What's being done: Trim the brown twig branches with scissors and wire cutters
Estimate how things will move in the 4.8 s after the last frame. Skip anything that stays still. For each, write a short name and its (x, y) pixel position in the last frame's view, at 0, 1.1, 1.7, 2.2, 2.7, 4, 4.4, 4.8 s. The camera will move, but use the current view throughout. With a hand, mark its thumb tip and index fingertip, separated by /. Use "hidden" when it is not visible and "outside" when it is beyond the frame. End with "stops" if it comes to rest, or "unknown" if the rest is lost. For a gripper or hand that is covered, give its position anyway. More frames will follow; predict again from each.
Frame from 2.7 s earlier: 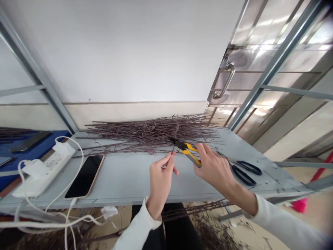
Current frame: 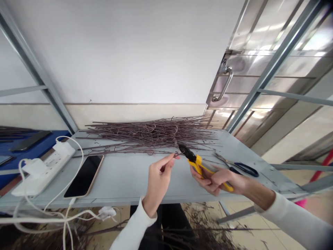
yellow and grey wire cutters: (199, 164) (199, 157) (224, 147) (251, 137) (186, 167) (188, 168) stops
brown multi-stem twig branch: (180, 230) (184, 210) (182, 209) (183, 213) (180, 212) (191, 230) (162, 197) (158, 188)
left hand: (175, 157)/(178, 155) (176, 161)/(178, 154) (168, 153)/(168, 148) (167, 153)/(166, 152) (165, 152)/(165, 150) (176, 158)/(179, 163) (173, 152)/(171, 147) (168, 160)/(169, 157)
right hand: (214, 187)/(199, 177) (202, 171)/(202, 164) unknown

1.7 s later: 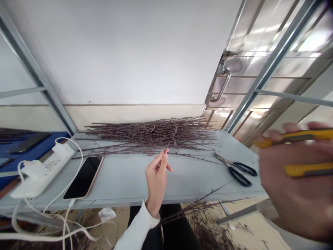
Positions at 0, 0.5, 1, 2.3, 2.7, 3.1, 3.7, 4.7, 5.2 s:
yellow and grey wire cutters: (222, 148) (249, 137) (186, 167) stops
dark blue handled scissors: (236, 168) (236, 168) (236, 168) (236, 168) (236, 168) (236, 168) (236, 168) (235, 169) (261, 151)
brown multi-stem twig branch: (182, 210) (183, 213) (180, 213) (190, 231) (162, 198) (158, 189) (160, 188) (164, 185) (164, 183)
left hand: (167, 154)/(167, 149) (166, 153)/(166, 152) (165, 153)/(164, 151) (175, 158)/(178, 164) (172, 153)/(170, 148) (168, 161)/(169, 158) (161, 160)/(162, 158) (162, 155)/(163, 152) (162, 154)/(164, 152)

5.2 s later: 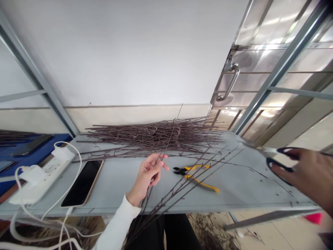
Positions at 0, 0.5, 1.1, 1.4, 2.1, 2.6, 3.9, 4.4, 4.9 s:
dark blue handled scissors: (278, 157) (260, 162) (208, 176) (206, 175) (202, 178) (210, 176) (215, 183) (261, 186) (255, 182)
brown multi-stem twig branch: (166, 194) (167, 195) (165, 199) (164, 199) (165, 198) (175, 189) (171, 190) (173, 195) (179, 195)
left hand: (164, 161)/(166, 158) (168, 164)/(170, 161) (172, 165)/(174, 161) (171, 164)/(174, 160) (168, 165)/(170, 161) (170, 170)/(176, 158) (171, 164)/(172, 158) (169, 158)/(169, 159) (168, 159)/(171, 161)

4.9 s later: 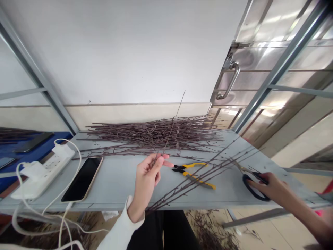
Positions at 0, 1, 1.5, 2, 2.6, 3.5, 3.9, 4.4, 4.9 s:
yellow and grey wire cutters: (190, 173) (203, 176) (202, 171) (201, 160) (194, 159) (185, 156) (185, 172) (183, 168) (186, 161)
dark blue handled scissors: (251, 179) (241, 174) stops
brown multi-stem twig branch: (174, 191) (173, 191) (177, 189) (171, 191) (170, 192) (166, 188) (169, 192) stops
left hand: (164, 155)/(167, 159) (165, 157)/(165, 159) (170, 154)/(167, 156) (168, 157)/(166, 158) (170, 160)/(171, 161) (167, 156)/(164, 159) (167, 156)/(166, 160) (166, 156)/(167, 157) (169, 158)/(172, 161)
right hand: (248, 175)/(260, 179) (217, 184)/(210, 167) unknown

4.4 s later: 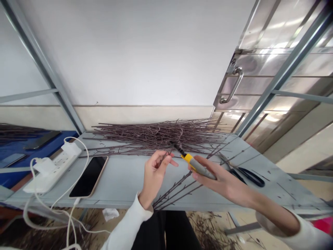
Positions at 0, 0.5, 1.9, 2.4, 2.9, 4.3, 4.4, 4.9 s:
yellow and grey wire cutters: (193, 162) (195, 158) hidden hidden hidden (200, 174) stops
dark blue handled scissors: (242, 173) (242, 173) (242, 173) (242, 173) (242, 173) (239, 173) (238, 173) (269, 166)
brown multi-stem twig branch: (173, 190) (175, 189) (177, 190) (175, 192) (175, 190) (166, 191) stops
left hand: (171, 155)/(172, 157) (175, 157)/(177, 161) (171, 154)/(173, 158) (169, 156)/(169, 157) (186, 187)/(178, 167) (167, 165)/(167, 164) (167, 165)/(165, 164) (168, 161)/(169, 160)
right hand: (191, 172)/(191, 172) (202, 160)/(202, 150) unknown

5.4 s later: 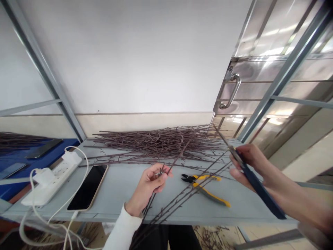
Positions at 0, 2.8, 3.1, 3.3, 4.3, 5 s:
brown multi-stem twig branch: (168, 203) (167, 206) (167, 206) (167, 206) (170, 203) (183, 200)
left hand: (169, 173)/(168, 173) (169, 176)/(171, 175) (170, 177)/(172, 176) (170, 177)/(172, 176) (177, 169)/(179, 161) (184, 164)/(190, 154)

